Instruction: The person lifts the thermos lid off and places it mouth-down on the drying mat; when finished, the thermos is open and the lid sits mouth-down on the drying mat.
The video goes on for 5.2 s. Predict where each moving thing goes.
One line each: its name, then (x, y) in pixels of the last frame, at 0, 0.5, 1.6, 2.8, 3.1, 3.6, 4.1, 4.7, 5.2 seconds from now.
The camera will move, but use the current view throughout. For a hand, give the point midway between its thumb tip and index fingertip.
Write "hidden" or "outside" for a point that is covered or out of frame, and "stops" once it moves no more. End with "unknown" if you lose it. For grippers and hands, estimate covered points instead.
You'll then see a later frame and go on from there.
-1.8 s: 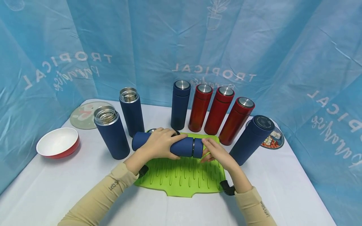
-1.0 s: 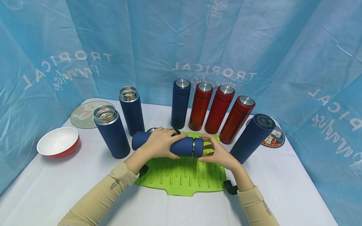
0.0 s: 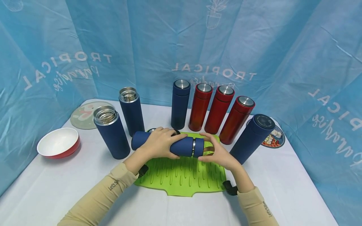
navy blue thermos body: (165, 144) (165, 144) (165, 144) (162, 141) (163, 132) (162, 114) (161, 103) stops
left hand: (179, 146) (179, 146) (178, 146) (177, 140) (174, 127) (163, 104) (157, 95) stops

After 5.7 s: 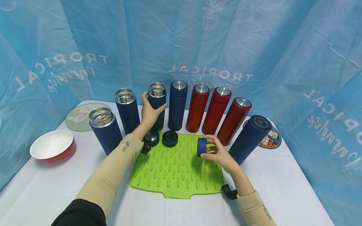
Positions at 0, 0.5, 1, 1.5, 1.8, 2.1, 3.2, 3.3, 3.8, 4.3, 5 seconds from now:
navy thermos lid with black top: (201, 148) (201, 148) (201, 147) (200, 147) (199, 145) (198, 140) (188, 137) (188, 138) (187, 140) stops
left hand: (154, 97) (152, 97) (151, 98) (152, 102) (153, 109) (153, 120) (139, 156) (138, 156) (135, 158) (133, 159) (134, 156)
right hand: (199, 145) (198, 145) (198, 145) (197, 145) (196, 142) (195, 137) (182, 135) (181, 136) (181, 139) (181, 137) (202, 143)

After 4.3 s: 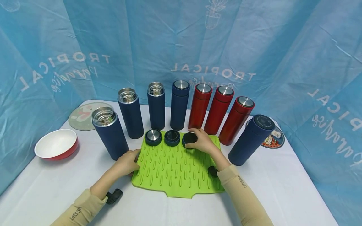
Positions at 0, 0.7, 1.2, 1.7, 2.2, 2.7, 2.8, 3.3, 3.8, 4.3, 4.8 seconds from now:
left hand: (135, 158) (137, 155) (137, 155) (143, 145) (168, 114) (174, 105) stops
right hand: (183, 137) (204, 142) (215, 155) (217, 161) stops

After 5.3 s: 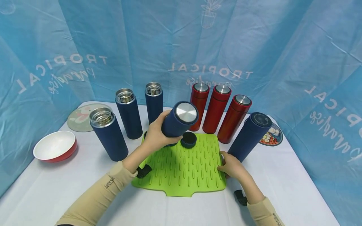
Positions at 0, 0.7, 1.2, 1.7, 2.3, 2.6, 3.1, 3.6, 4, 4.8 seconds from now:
navy blue thermos body: (173, 128) (165, 142) stops
navy thermos lid with silver top: (186, 114) (201, 143) (201, 146) (202, 147) (201, 149) stops
left hand: (174, 124) (179, 142) (180, 145) (182, 146) (180, 147) stops
right hand: (214, 160) (211, 149) (203, 137) (199, 141) (197, 142) (197, 144) (197, 146) (197, 148) (198, 137) (195, 144)

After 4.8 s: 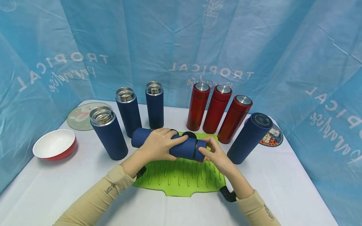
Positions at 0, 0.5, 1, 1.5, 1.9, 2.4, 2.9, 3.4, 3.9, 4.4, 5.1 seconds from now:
right hand: (195, 144) (195, 145) (195, 148) (194, 151) (195, 154) (197, 139) (196, 143) (195, 149) (200, 138) (199, 144) (199, 142)

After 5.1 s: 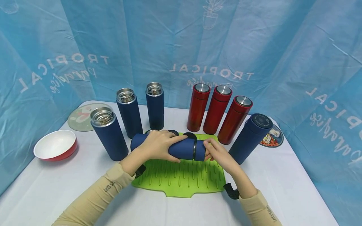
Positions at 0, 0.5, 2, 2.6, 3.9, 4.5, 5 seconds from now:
navy blue thermos body: (163, 146) (163, 146) (165, 135) (169, 114) (178, 106) stops
navy thermos lid with silver top: (200, 151) (201, 150) (208, 146) (208, 148) stops
left hand: (179, 149) (179, 149) (174, 131) (168, 105) (175, 98) stops
right hand: (199, 143) (198, 148) (205, 147) (204, 149) stops

